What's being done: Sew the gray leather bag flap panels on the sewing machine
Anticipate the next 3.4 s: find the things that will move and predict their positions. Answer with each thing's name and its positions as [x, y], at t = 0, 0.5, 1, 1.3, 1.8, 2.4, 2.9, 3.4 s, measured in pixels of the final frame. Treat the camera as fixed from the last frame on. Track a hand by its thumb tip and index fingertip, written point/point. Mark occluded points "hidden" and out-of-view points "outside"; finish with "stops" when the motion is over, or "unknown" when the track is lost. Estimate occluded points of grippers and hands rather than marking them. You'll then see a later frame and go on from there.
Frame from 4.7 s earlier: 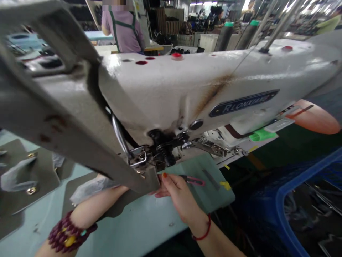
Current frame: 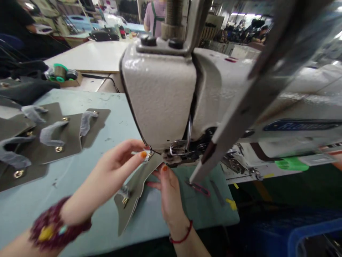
gray leather flap panel with wrapped handle: [136, 187] [131, 184] [145, 207] [162, 209] [156, 215] [158, 212] [158, 195] [156, 185]
right hand: [163, 166]/[152, 165] [157, 162]/[152, 174] [163, 166]/[164, 180] [167, 166]/[171, 181] [165, 198]/[159, 210] [170, 196]/[169, 216] [170, 177]/[171, 194] [168, 165]/[169, 181]

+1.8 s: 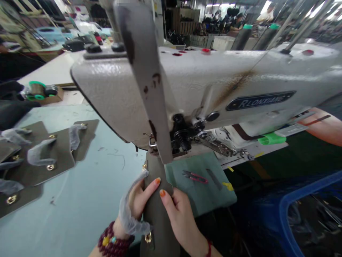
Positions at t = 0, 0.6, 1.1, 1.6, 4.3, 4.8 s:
gray leather flap panel with wrapped handle: [157, 207] [157, 205] [155, 189] [151, 181] [140, 164] [148, 171]
left hand: [158, 180]/[160, 173] [159, 177]/[158, 171] [156, 162]/[156, 159] [154, 150]/[154, 148] unknown
right hand: [162, 190]/[159, 203] [167, 188]/[169, 206] [164, 171]/[168, 186] [160, 160]/[164, 175] [151, 160]/[149, 172] [158, 161]/[159, 173]

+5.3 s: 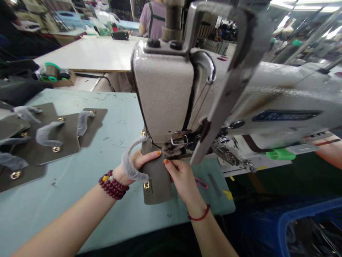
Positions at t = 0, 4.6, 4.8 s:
right hand: [165, 160]/[165, 173] [172, 161]/[170, 171] [168, 161]/[167, 172]

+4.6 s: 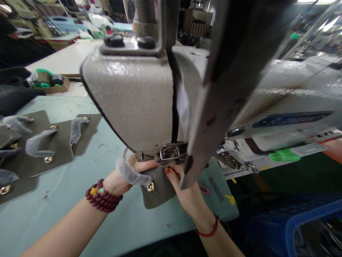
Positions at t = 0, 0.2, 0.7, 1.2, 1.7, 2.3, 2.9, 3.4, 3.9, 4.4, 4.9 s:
gray leather flap panel with wrapped handle: [158, 175] [151, 169] [144, 175] [145, 176] [145, 175] [142, 164] [139, 160] [136, 159] [134, 179] [132, 178] [118, 186]
left hand: [162, 164]/[165, 156] [158, 161]/[158, 152] [138, 190]/[151, 177] [158, 184]/[160, 195] [158, 182]/[164, 189] [157, 167]/[162, 175] [157, 162]/[156, 172] [157, 165]/[156, 174] unknown
right hand: [169, 169]/[166, 179] [165, 169]/[164, 181] [164, 180]/[160, 194] [171, 180]/[163, 193] [165, 179]/[161, 194] [163, 163]/[159, 177] [163, 168]/[158, 179] [164, 179]/[160, 189] [175, 177]/[171, 186] [160, 169]/[164, 186] [165, 166]/[168, 181]

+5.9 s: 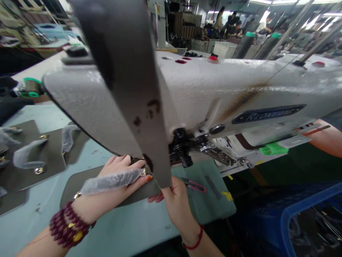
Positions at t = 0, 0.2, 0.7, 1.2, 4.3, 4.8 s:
gray leather flap panel with wrapped handle: [115, 186] [113, 182] [115, 175] [121, 173] [136, 219] [151, 216]
right hand: [159, 175]/[153, 188] [157, 170]/[151, 184] [157, 161]/[150, 182] [159, 168]/[152, 180] [151, 171]/[158, 184] [154, 172]/[164, 185]

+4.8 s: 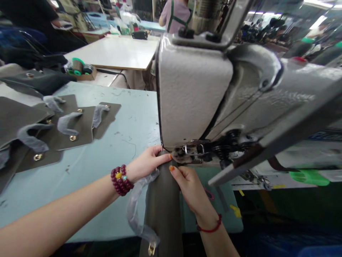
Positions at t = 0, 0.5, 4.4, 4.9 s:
gray leather flap panel with wrapped handle: [163, 207] [165, 206] [130, 170] [130, 170]
gray leather flap panel with wrapped handle: [105, 119] [105, 119] hidden outside
left hand: [170, 156]/[163, 149] [170, 156]/[168, 154] unknown
right hand: [171, 166]/[177, 181] [172, 168]/[180, 183] [198, 236]/[190, 215] outside

